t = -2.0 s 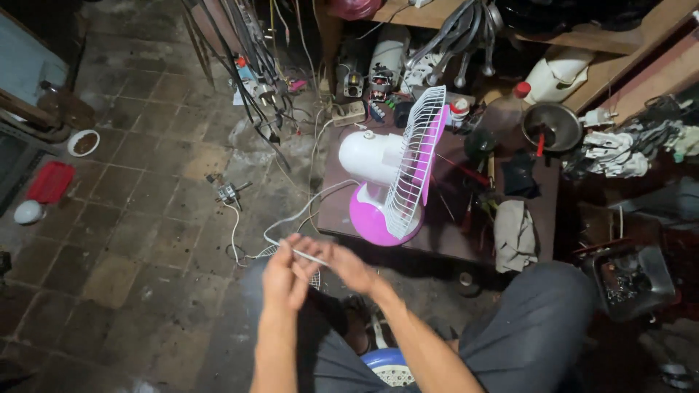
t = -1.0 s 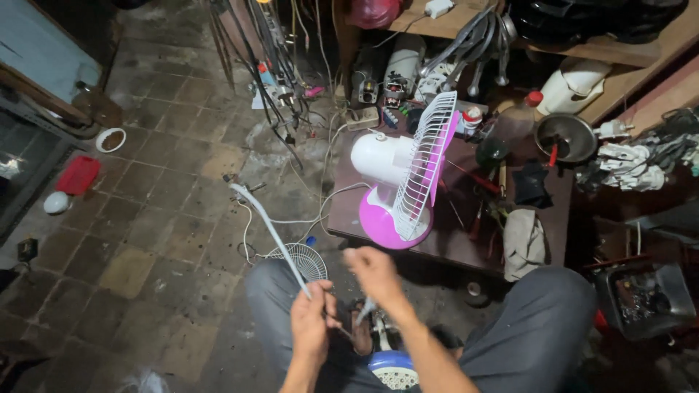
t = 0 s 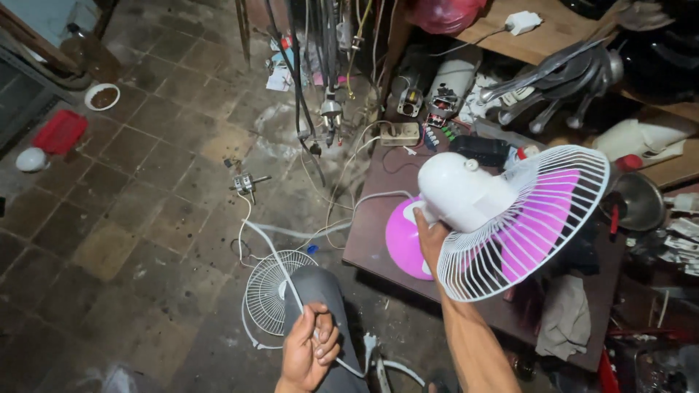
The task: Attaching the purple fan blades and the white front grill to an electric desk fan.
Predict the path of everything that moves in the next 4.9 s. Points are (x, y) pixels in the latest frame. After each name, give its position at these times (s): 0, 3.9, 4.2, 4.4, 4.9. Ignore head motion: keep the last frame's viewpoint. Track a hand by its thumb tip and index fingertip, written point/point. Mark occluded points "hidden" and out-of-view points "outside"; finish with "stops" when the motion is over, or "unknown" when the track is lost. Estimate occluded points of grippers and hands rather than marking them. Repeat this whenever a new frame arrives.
white and purple desk fan: (481, 216) (477, 201) stops
white power cord with plug: (280, 262) (347, 159) (360, 150) stops
left hand: (308, 308)/(325, 309) (414, 123)/(413, 126) (414, 123)/(416, 116) (389, 178)/(395, 154) (342, 318)/(338, 309)

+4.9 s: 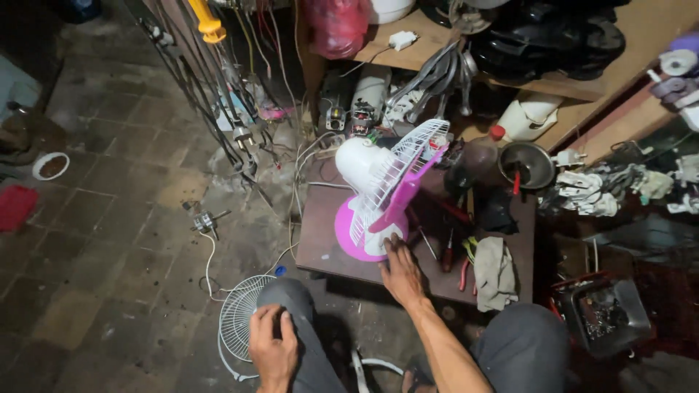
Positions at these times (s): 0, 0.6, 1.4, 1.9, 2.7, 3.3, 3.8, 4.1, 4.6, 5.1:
left hand: (284, 315)/(280, 308) (284, 321)/(280, 311) (257, 339)/(253, 331) (261, 335)/(256, 327) (270, 329)/(266, 322) (278, 325)/(275, 319) (276, 322)/(272, 319) (302, 285)/(279, 277) (356, 268)/(296, 251) (355, 271)/(297, 253)
right hand: (381, 265)/(386, 240) (383, 270)/(384, 246) (380, 276)/(384, 238) (379, 278)/(384, 239) (392, 278)/(384, 243) (392, 276)/(385, 242) (394, 278)/(385, 242) (411, 277)/(386, 241) (404, 276)/(389, 245) (401, 281)/(391, 242)

